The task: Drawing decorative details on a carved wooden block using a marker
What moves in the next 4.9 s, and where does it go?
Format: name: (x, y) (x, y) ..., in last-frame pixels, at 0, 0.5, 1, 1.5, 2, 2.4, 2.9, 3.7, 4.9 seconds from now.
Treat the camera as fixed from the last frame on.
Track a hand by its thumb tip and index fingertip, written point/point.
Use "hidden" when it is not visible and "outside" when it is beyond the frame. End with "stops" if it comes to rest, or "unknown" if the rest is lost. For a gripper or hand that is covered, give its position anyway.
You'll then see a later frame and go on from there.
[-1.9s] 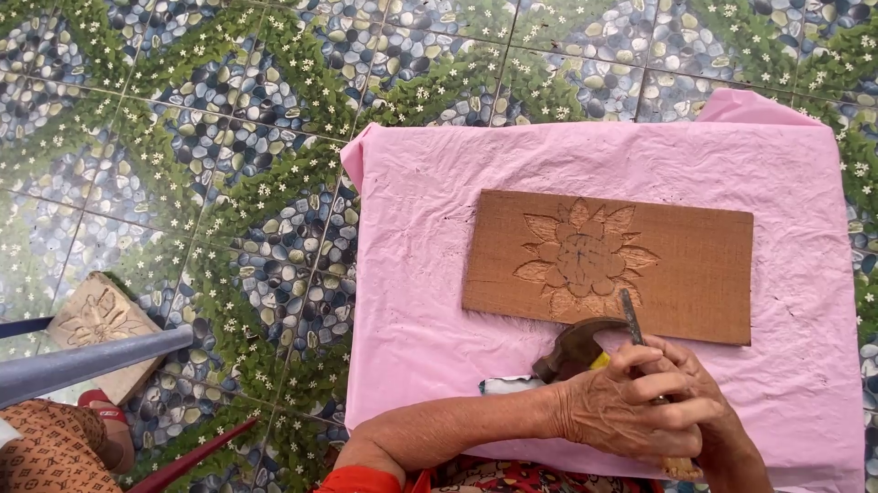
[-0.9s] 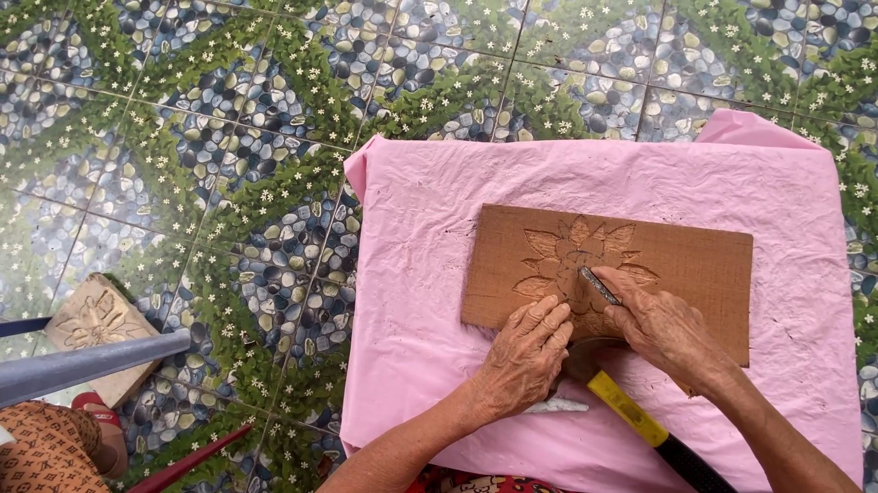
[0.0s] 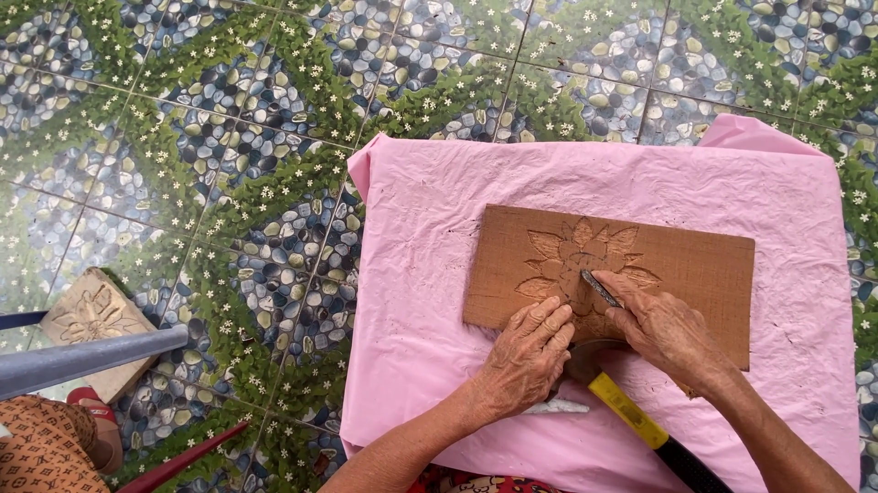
wooden-handled chisel: (609, 297) (609, 300) (610, 301) (616, 301) (612, 295) (606, 299) (609, 301) (608, 295) (594, 313)
left hand: (568, 351)/(575, 326) (568, 351)/(575, 326) (567, 351)/(575, 327) (568, 352)/(575, 326) (568, 353)/(574, 328) (568, 353)/(572, 328) (567, 353)/(573, 328) (567, 354)/(572, 328) (550, 346)/(556, 322)
right hand: (610, 311)/(593, 272) (612, 316)/(591, 274) (613, 318)/(594, 280) (620, 318)/(600, 278) (613, 313)/(595, 273) (608, 316)/(590, 278) (615, 322)/(595, 283) (610, 312)/(591, 274) (599, 332)/(596, 305)

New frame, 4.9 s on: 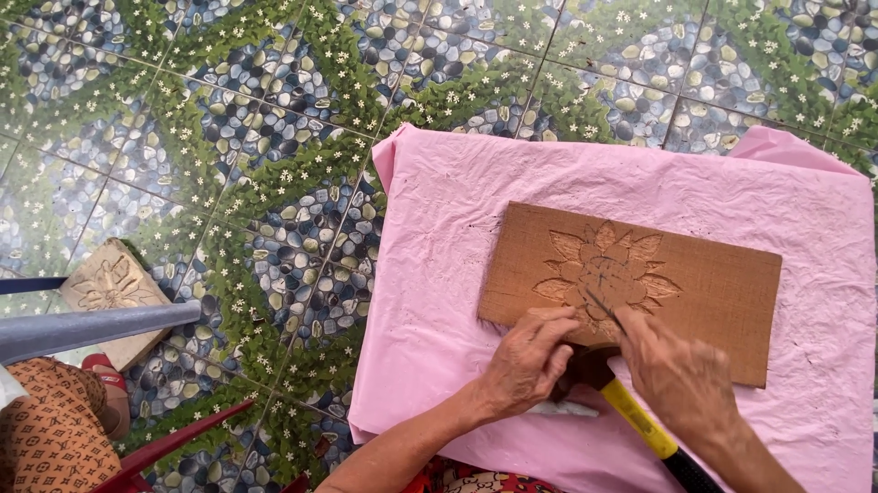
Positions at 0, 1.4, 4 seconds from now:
wooden-handled chisel: (613, 318) (552, 462) (552, 462)
left hand: (568, 347)/(576, 323) (630, 386)/(647, 373) outside/(776, 492)
right hand: (618, 336)/(616, 309) outside outside

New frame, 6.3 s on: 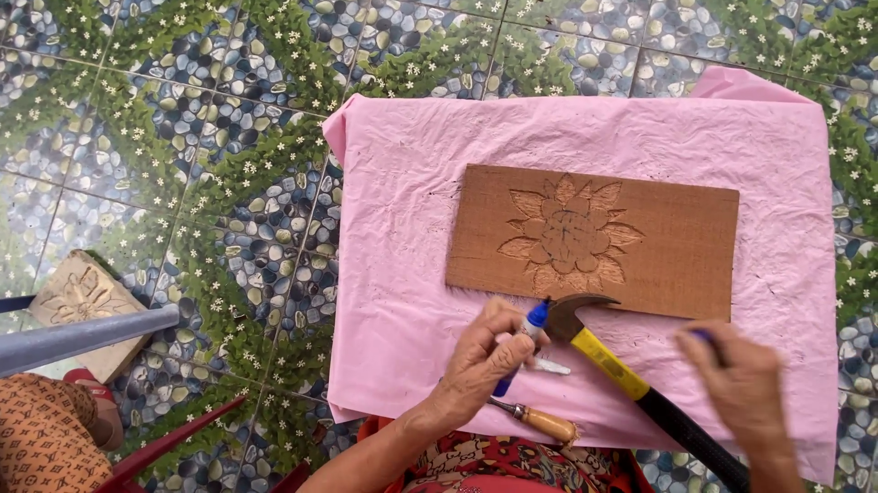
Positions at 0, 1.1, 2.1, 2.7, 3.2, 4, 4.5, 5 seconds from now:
blue and white marker: (521, 345) (758, 361) (670, 245) (660, 254) (635, 412) (722, 451) (673, 463) (654, 455)
blue marker cap: (705, 341) (630, 335) stops
left hand: (529, 337)/(543, 340) (609, 367)/(625, 353) (599, 368)/(599, 368) (602, 338)/(594, 317) (626, 400)/(658, 390) (593, 489)/(598, 455) (586, 445)/(597, 446) (462, 464)/(452, 461)
right hand: (683, 346)/(689, 337) (744, 373)/(762, 354) (640, 237)/(649, 237) (624, 251)/(628, 239) (623, 423)/(632, 404) (691, 416)/(701, 422) (641, 426)/(647, 423) (623, 424)/(622, 413)

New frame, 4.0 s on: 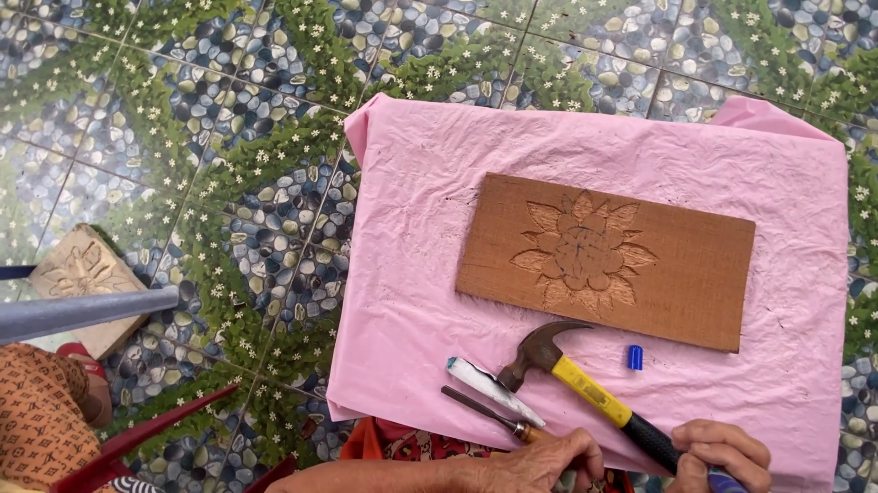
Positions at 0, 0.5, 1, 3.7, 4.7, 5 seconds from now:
blue and white marker: (722, 483) (670, 491) (651, 481) hidden (444, 479) (483, 431)
left hand: outside/(596, 477) (586, 468)/(597, 469) (457, 476)/(447, 472) (429, 478)/(437, 464) outside/(442, 469) (416, 455)/(436, 435)
right hand: (692, 446)/(702, 453) (640, 451)/(646, 448) (621, 447)/(621, 436) outside (442, 487)/(448, 466) (487, 441)/(503, 423)

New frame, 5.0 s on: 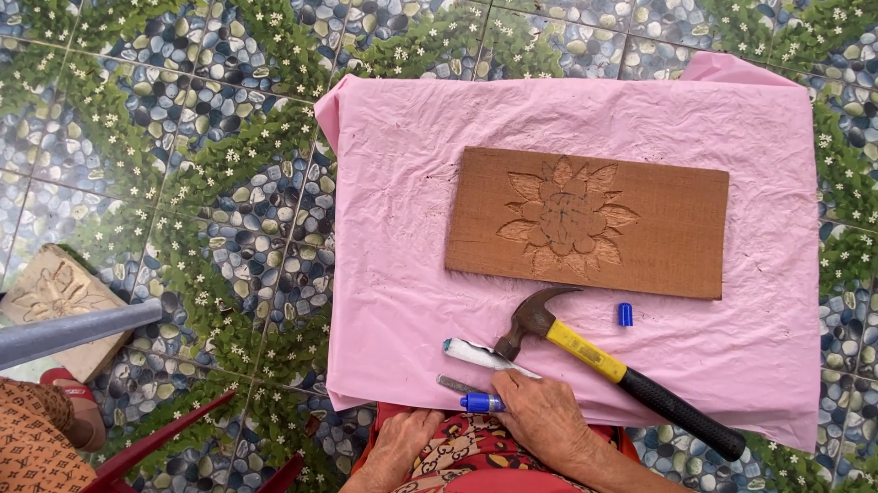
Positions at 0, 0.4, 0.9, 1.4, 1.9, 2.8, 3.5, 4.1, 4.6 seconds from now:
wooden-handled chisel: (464, 388) (485, 396) (486, 381) (492, 364) (480, 356) (467, 330) (476, 348) (435, 311) (445, 320)
blue and white marker: (486, 403) (487, 412) (492, 400) (496, 387) (485, 391) (464, 352) (456, 313) (435, 330) (759, 271)
white wrapped flat tool: (487, 359) (489, 367) (479, 371) (470, 379) (469, 373) (440, 336) (421, 300) (436, 295) (442, 300)
left hand: (422, 435)/(439, 414) (427, 430)/(443, 393) (441, 437)/(453, 436) (411, 449)/(426, 430) (406, 434)/(413, 425) (395, 435)/(400, 419) (378, 473)/(358, 471) (407, 373)/(404, 380) (541, 317)/(543, 297)
right hand: (490, 411)/(505, 392) (501, 412)/(505, 396) (509, 403)/(508, 386) (501, 398)/(513, 371) (506, 363)/(492, 350) (467, 353)/(477, 340) (454, 325)/(464, 306) (451, 331)/(450, 305) (771, 266)/(724, 260)

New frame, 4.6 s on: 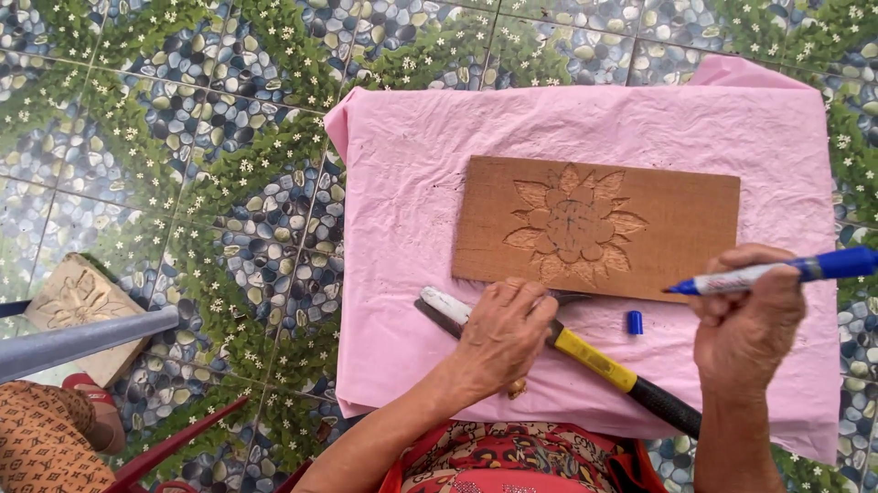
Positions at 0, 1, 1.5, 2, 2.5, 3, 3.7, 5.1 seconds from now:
wooden-handled chisel: (453, 326) (466, 340) stops
blue and white marker: (768, 275) (637, 237) (632, 237) stops
left hand: (549, 323)/(551, 302) (596, 347)/(583, 282) stops
right hand: (781, 270)/(733, 264) (606, 229)/(621, 223) (601, 229)/(611, 224) (599, 229)/(610, 224) (599, 228)/(607, 224) stops

